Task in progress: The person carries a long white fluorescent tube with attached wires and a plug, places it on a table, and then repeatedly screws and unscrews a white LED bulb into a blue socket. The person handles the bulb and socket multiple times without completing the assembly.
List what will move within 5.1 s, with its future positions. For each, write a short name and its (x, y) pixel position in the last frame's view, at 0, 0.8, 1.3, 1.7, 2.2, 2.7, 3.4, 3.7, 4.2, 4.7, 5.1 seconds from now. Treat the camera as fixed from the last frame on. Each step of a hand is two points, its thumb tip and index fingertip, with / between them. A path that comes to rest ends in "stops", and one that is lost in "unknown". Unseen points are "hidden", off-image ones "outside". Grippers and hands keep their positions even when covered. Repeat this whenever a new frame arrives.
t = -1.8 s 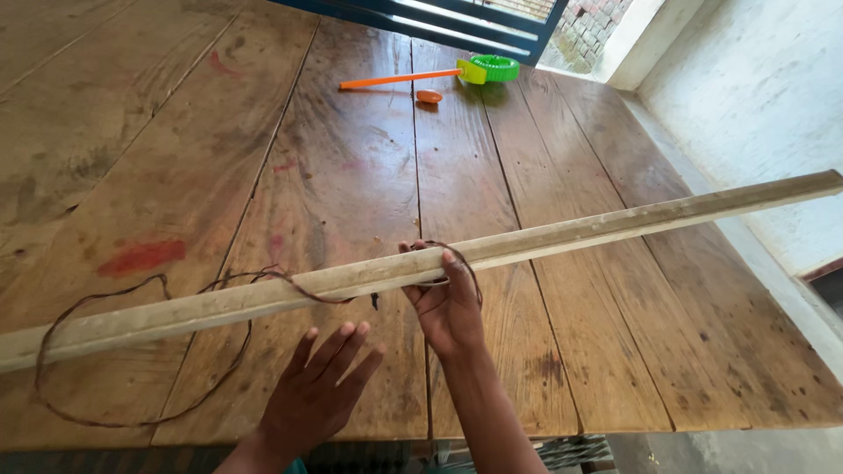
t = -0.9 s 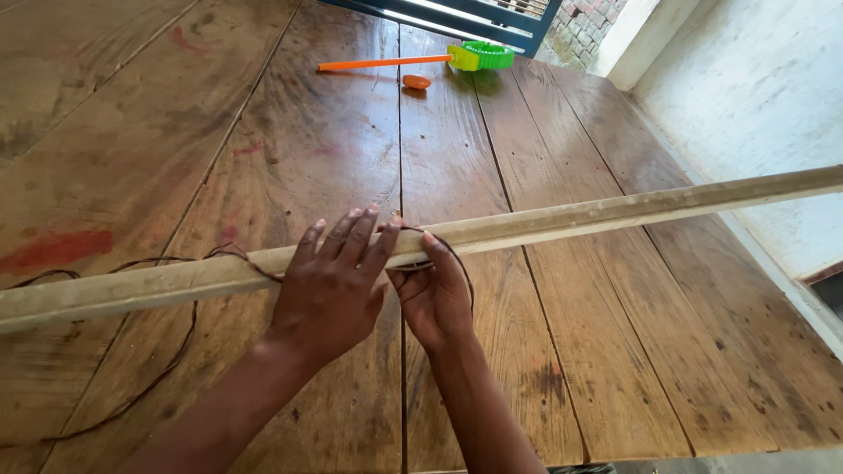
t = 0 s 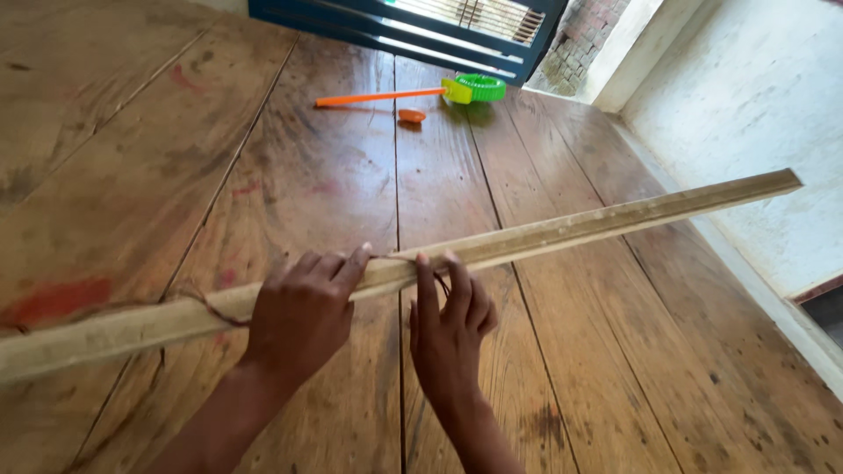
long white tube light fixture with wires and plug: (323, 290) (272, 371) (239, 374) (258, 369) (277, 358) (323, 355) (325, 353) (358, 329) (442, 157) hidden hidden
left hand: (343, 291)/(362, 247) (287, 385)/(311, 336) (235, 399)/(279, 350) (262, 393)/(301, 348) (287, 379)/(324, 340) (331, 370)/(364, 334) (331, 365)/(363, 330) (364, 336)/(388, 309) (447, 173)/(532, 111) unknown
right hand: (416, 304)/(423, 261) (382, 360)/(373, 324) (396, 368)/(420, 317) (432, 360)/(462, 322) (433, 362)/(472, 315) (435, 383)/(481, 315) (453, 367)/(486, 315) (488, 337)/(481, 303) (644, 202)/(652, 131) unknown

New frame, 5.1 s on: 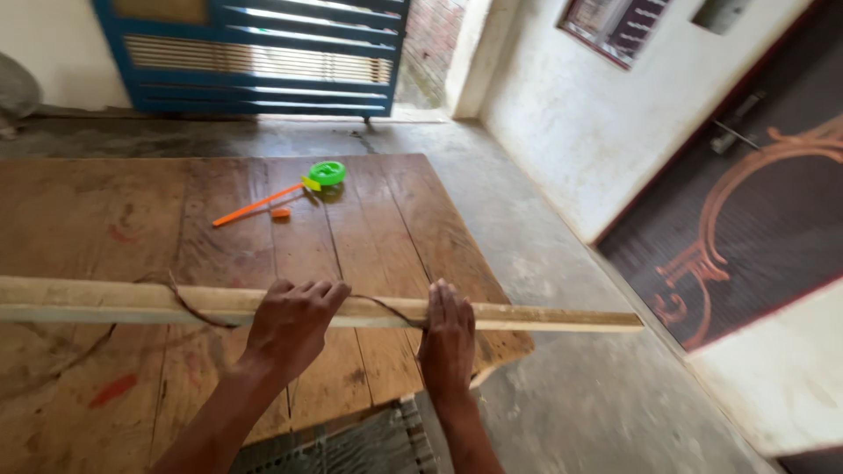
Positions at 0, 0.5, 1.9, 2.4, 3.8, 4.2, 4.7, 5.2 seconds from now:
long white tube light fixture with wires and plug: (310, 309) (365, 409) outside outside outside outside (780, 365) (745, 276)
left hand: (319, 310)/(338, 295) (374, 420)/(401, 401) outside outside outside outside (793, 364)/(811, 359) (759, 284)/(774, 280)
right hand: (435, 323)/(436, 285) (501, 419)/(498, 381) outside outside outside outside (836, 391)/outside (780, 301)/(790, 287)

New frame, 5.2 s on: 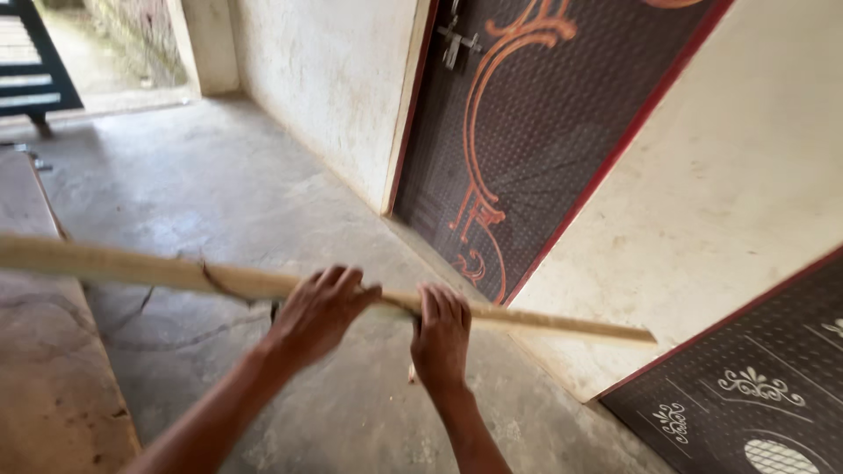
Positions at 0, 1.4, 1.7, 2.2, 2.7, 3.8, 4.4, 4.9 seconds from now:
long white tube light fixture with wires and plug: (329, 292) (393, 87) (406, 73) (401, 56) (412, 39) (406, 50) (422, 46) (441, 31)
dark brown door with orange ornament: (540, 125) (540, 125) (540, 125) (540, 125) (523, 27) (536, 45) (534, 30) (533, 32)
left hand: (350, 305)/(376, 287) (407, 95)/(417, 82) (415, 80)/(426, 64) (410, 63)/(422, 52) (418, 44)/(428, 39) (411, 56)/(421, 45) (431, 50)/(433, 38) (451, 29)/(446, 22)
right hand: (415, 314)/(423, 284) (424, 96)/(427, 84) (435, 85)/(436, 71) (422, 72)/(433, 58) (463, 25)/(474, 1) (477, 31)/(489, 24) outside (474, 27)/(480, 2)

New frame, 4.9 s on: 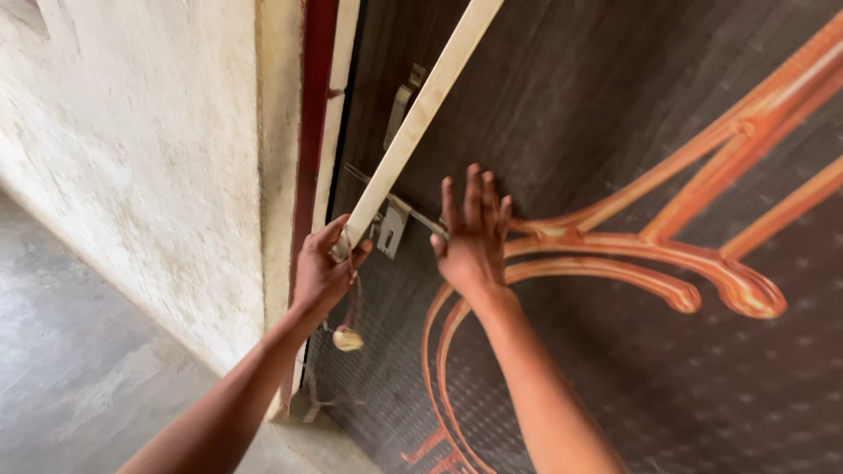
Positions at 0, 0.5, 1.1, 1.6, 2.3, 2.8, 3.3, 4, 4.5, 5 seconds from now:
long white tube light fixture with wires and plug: (342, 248) (370, 199) (395, 193) (415, 186) (425, 161) (429, 117) (414, 89) (383, 48) (348, 18) (325, 21)
dark brown door with orange ornament: (606, 263) (614, 280) (621, 278) (611, 248) (602, 227) (618, 174) (599, 167) hidden hidden hidden
left hand: (372, 244)/(354, 215) (390, 195)/(382, 180) (411, 187)/(404, 172) (435, 173)/(426, 160) (442, 148)/(427, 137) (441, 106)/(427, 98) (425, 82)/(414, 77) (393, 39)/(387, 35) (351, 9)/(351, 13) (327, 19)/(327, 24)
right hand: (435, 233)/(451, 175) (440, 231)/(420, 189) (439, 214)/(442, 177) (465, 209)/(474, 171) (495, 197)/(507, 162) (502, 194)/(524, 167) (482, 181)/(492, 158) (384, 74)/(387, 52) (363, 44)/(359, 22) (352, 34)/(339, 17)

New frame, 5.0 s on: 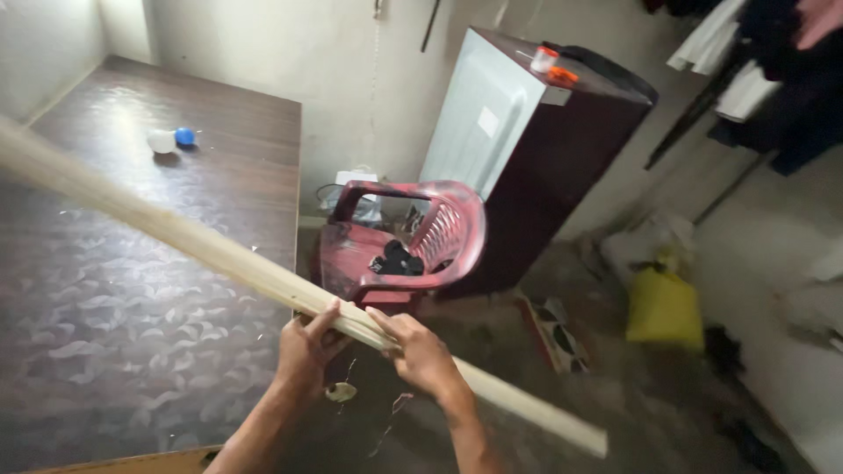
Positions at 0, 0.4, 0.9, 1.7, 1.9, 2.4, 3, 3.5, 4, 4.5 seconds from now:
long white tube light fixture with wires and plug: (323, 305) (301, 242) (283, 163) (192, 168) (175, 176) (159, 190) (150, 184) (109, 195) (90, 195) (82, 207)
left hand: (331, 305)/(337, 306) (279, 249)/(288, 249) (265, 163)/(274, 166) (173, 181)/(174, 184) (157, 190)/(159, 193) (138, 203)/(145, 207) (133, 201)/(139, 207) (107, 164)/(114, 176) (90, 162)/(96, 173) (85, 168)/(90, 176)
right hand: (388, 353)/(370, 307) (362, 253)/(365, 219) (303, 239)/(314, 211) (275, 123)/(272, 116) (261, 120)/(256, 119) (227, 108)/(216, 108) (195, 99)/(176, 90) (191, 82)/(176, 73) (146, 22)/(141, 12) (156, 70)/(136, 58)

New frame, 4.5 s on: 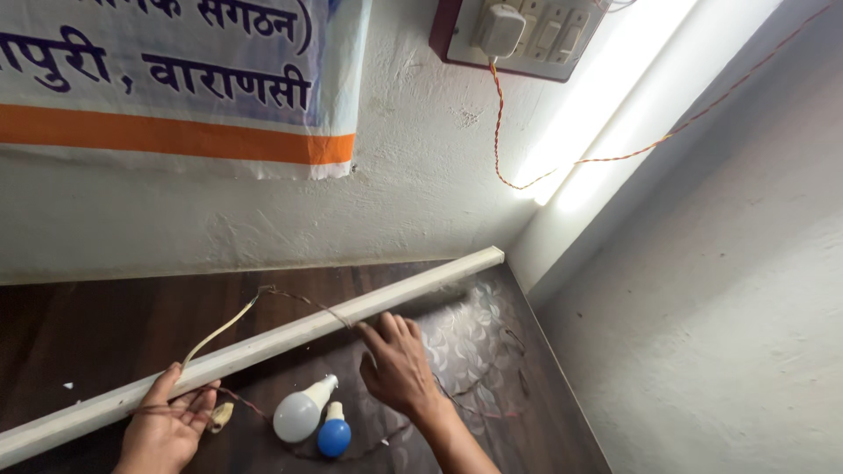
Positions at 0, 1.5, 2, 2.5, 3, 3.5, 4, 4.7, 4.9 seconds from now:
long white tube light fixture with wires and plug: (182, 379) (208, 402) (218, 390) stops
white LED bulb: (303, 412) (303, 412) (303, 412) (339, 386) (363, 370) (358, 375) (360, 378) (364, 385) (363, 385)
small blue bulb: (335, 433) (335, 433) (335, 433) (353, 412) (386, 391) (370, 406) (377, 407) (377, 408) (376, 414)
left hand: (175, 366)/(189, 372) (213, 469)/(249, 430) (266, 456)/(281, 416) (332, 410)/(350, 362) (320, 393)/(328, 378) (338, 399)/(364, 358) (352, 418)/(348, 359) (364, 448)/(373, 414) (344, 431)/(365, 395)
right hand: (369, 357)/(357, 324) (362, 420)/(366, 389) (343, 424)/(352, 392) (345, 420)/(360, 378) (373, 391)/(384, 377) (350, 410)/(374, 373) (399, 410)/(411, 378) (388, 418)/(395, 392) (359, 448)/(397, 382)

